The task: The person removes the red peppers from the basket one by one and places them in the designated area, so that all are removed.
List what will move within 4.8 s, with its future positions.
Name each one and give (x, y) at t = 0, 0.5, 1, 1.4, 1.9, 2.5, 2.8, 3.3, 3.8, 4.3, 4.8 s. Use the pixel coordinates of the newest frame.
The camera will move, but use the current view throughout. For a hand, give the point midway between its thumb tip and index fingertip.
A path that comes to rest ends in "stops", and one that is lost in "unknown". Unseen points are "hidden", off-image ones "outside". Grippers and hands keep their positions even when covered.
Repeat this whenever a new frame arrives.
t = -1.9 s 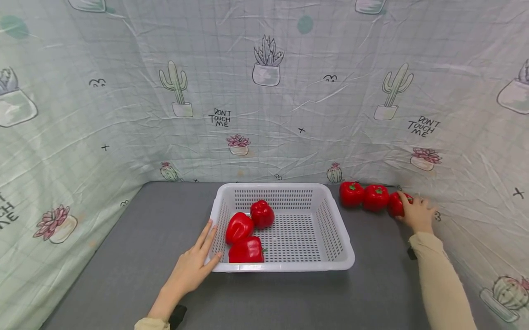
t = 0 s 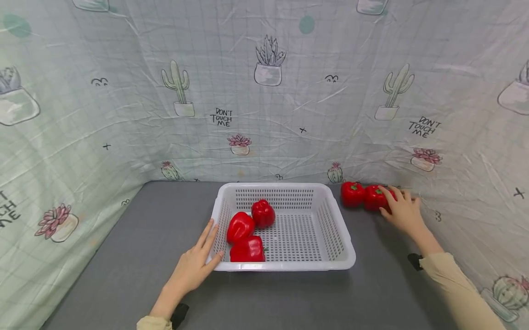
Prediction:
red bell pepper: (248, 250) (248, 250) (248, 250) (248, 250) (248, 250) (248, 250) (248, 250) (248, 250) (245, 250) (254, 248) (264, 244)
right hand: (381, 198) (355, 203) (326, 213) (295, 222) (268, 233) (260, 254) (258, 259) (255, 258) (250, 255) (257, 253) (264, 247)

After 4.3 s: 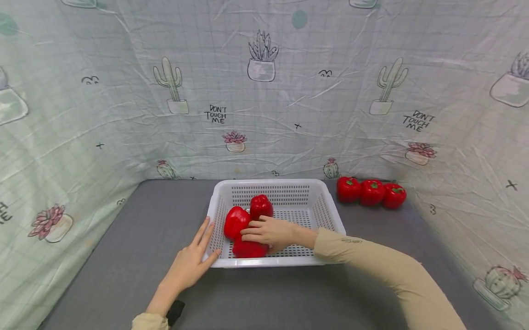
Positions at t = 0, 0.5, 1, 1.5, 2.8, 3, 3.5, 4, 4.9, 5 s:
red bell pepper: (250, 245) (260, 240) (269, 229) (278, 217) (349, 195) (355, 197) (358, 203) (356, 206) stops
right hand: (253, 250) (260, 244) (263, 233) (271, 224) (346, 193) (352, 194) (355, 201) (352, 205) (350, 211) (351, 211)

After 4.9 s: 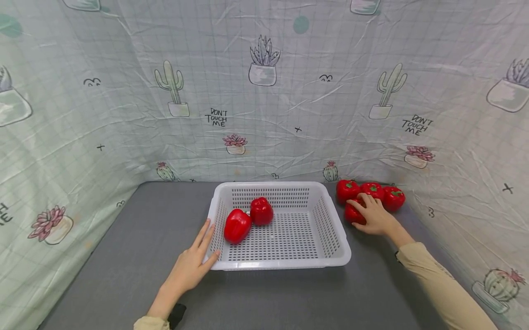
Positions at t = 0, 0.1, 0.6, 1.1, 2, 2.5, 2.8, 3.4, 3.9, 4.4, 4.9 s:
right hand: (350, 213) (350, 214) (352, 211) (351, 214) (352, 213) (350, 209) (346, 206) (314, 203) (286, 208) (267, 206) (251, 211)

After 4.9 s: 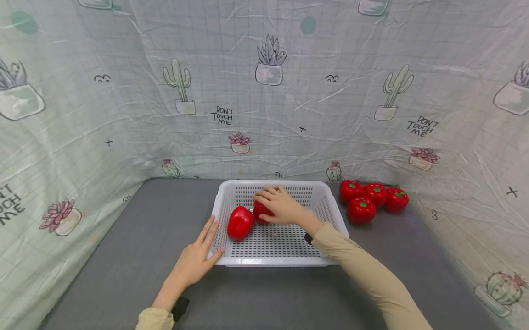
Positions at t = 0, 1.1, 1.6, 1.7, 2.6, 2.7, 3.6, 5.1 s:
red bell pepper: (241, 224) (240, 225) (241, 226) (241, 225) (246, 219) (248, 218) (272, 202) (381, 212)
right hand: (254, 209) (242, 222) (242, 223) (242, 223) (242, 225) (243, 224) (265, 213) (374, 210)

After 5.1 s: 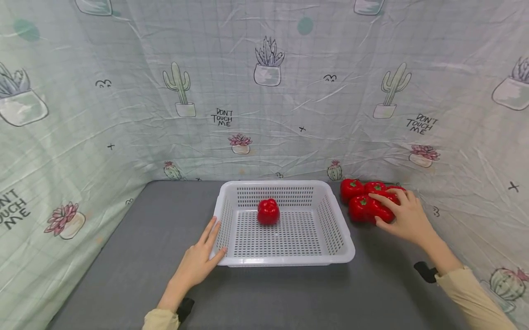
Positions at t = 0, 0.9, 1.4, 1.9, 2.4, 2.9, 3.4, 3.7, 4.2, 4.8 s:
red bell pepper: (381, 210) (394, 209) (390, 210) stops
right hand: (374, 208) (391, 204) (386, 204) (383, 205) (383, 211) (383, 212) (379, 205) (360, 199) (316, 191) (279, 183)

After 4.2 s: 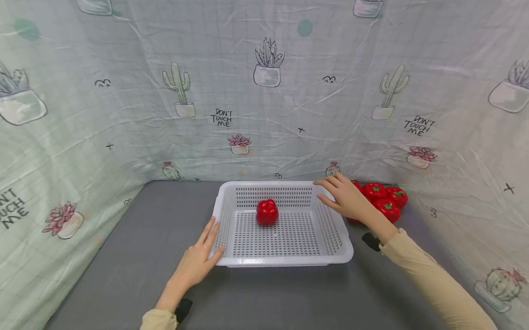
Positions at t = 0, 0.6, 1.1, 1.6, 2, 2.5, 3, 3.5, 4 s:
right hand: (315, 192) (278, 183) (269, 201) (269, 209) (269, 212) (268, 213) (268, 215) (270, 213) (267, 209)

